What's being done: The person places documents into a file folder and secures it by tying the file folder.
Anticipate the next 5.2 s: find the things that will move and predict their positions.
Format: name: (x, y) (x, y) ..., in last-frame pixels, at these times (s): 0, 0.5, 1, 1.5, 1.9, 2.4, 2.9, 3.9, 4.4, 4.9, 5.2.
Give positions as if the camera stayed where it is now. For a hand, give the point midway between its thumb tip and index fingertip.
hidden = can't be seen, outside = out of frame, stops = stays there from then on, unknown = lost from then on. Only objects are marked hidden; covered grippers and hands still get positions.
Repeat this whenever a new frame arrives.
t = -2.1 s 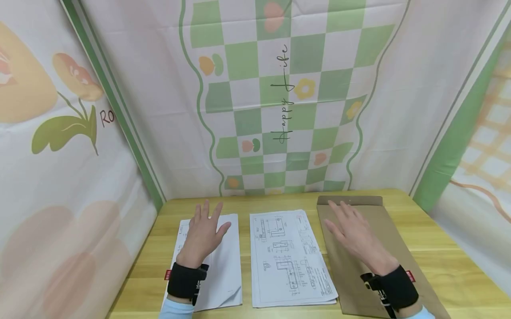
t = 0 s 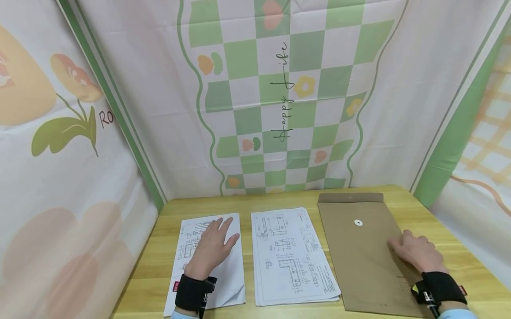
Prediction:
brown kraft file envelope: (370, 251) (368, 252) (377, 246) (380, 236) (370, 245) (355, 254) (345, 259) (344, 261) (339, 259) (328, 266) (331, 272)
left hand: (242, 229) (253, 237) (273, 241) (283, 243) (291, 244) (303, 243) (286, 229) (284, 239) (286, 239) (286, 241) (297, 247)
right hand: (409, 239) (409, 247) (429, 234) (433, 224) (415, 217) (386, 215) (369, 217) (370, 222) (368, 220) (346, 217) (316, 227)

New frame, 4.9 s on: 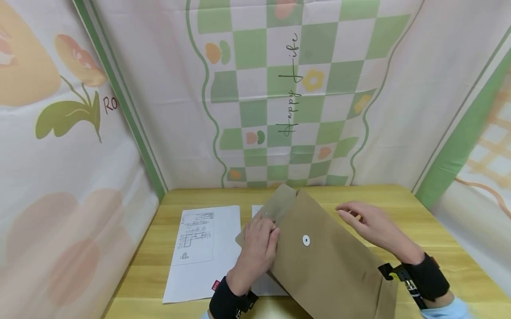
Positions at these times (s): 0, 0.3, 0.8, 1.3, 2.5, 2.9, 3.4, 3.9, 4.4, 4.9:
brown kraft file envelope: (326, 261) (328, 267) (332, 276) (326, 279) (325, 280) (326, 280) (328, 282) stops
left hand: (285, 234) (295, 241) (301, 249) (293, 231) (291, 229) (291, 226) (274, 224) (265, 225) (266, 214) (269, 211)
right hand: (347, 214) (315, 223) (306, 237) (314, 242) (316, 247) (318, 246) (318, 248) (319, 247) (320, 249) (323, 251)

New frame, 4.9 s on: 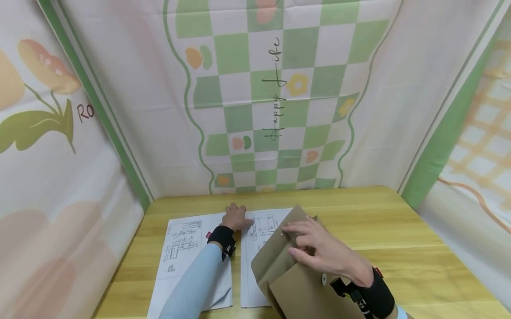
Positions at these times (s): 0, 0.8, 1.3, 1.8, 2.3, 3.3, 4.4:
stack of white technical drawings: (259, 236) (265, 232) (274, 236) (269, 224) (250, 213) (169, 176) (249, 202)
left hand: (258, 217) (251, 214) (252, 210) (226, 198) (197, 196) (120, 198) (190, 198)

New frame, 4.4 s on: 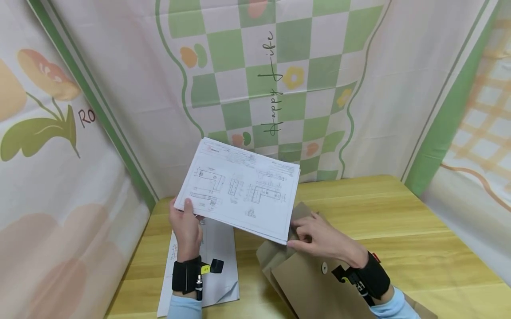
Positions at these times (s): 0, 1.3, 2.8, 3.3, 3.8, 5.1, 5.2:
stack of white technical drawings: (242, 189) (247, 210) (269, 225) (271, 232) (273, 233) (279, 230) (279, 230)
left hand: (192, 195) (203, 195) (240, 206) (246, 212) (251, 215) (262, 218) (261, 219)

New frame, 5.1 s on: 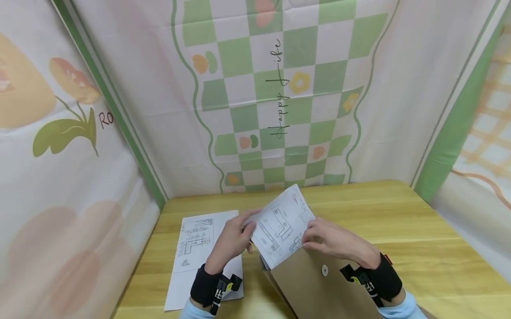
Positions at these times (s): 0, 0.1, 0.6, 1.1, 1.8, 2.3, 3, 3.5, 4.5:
brown kraft file envelope: (327, 285) (327, 285) (324, 287) (321, 284) stops
left hand: (267, 218) (266, 218) (266, 211) (270, 217) (277, 220) (273, 225) (270, 221) (265, 224) (265, 221)
right hand: (312, 249) (312, 249) (310, 250) (307, 244) (307, 243) (306, 243) (306, 245) (305, 244) (305, 241)

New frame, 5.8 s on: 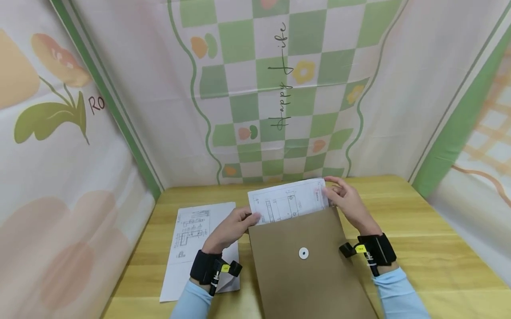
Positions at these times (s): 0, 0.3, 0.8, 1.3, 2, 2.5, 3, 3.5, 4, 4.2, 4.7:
brown kraft file envelope: (309, 276) (304, 269) (298, 263) (285, 272) (287, 272) (287, 276) (288, 280) (289, 279) (298, 278) stops
stack of white technical drawings: (289, 203) (289, 196) (293, 186) (293, 198) (283, 197) (285, 201) (285, 203) (285, 204) (286, 198) stops
left hand: (274, 213) (265, 207) (266, 200) (259, 208) (252, 216) (257, 215) (254, 218) (257, 218) (258, 222) (257, 221) (255, 217)
right hand: (331, 187) (330, 185) (337, 179) (333, 201) (328, 199) (327, 199) (325, 207) (327, 209) (327, 194) (327, 195) (327, 203)

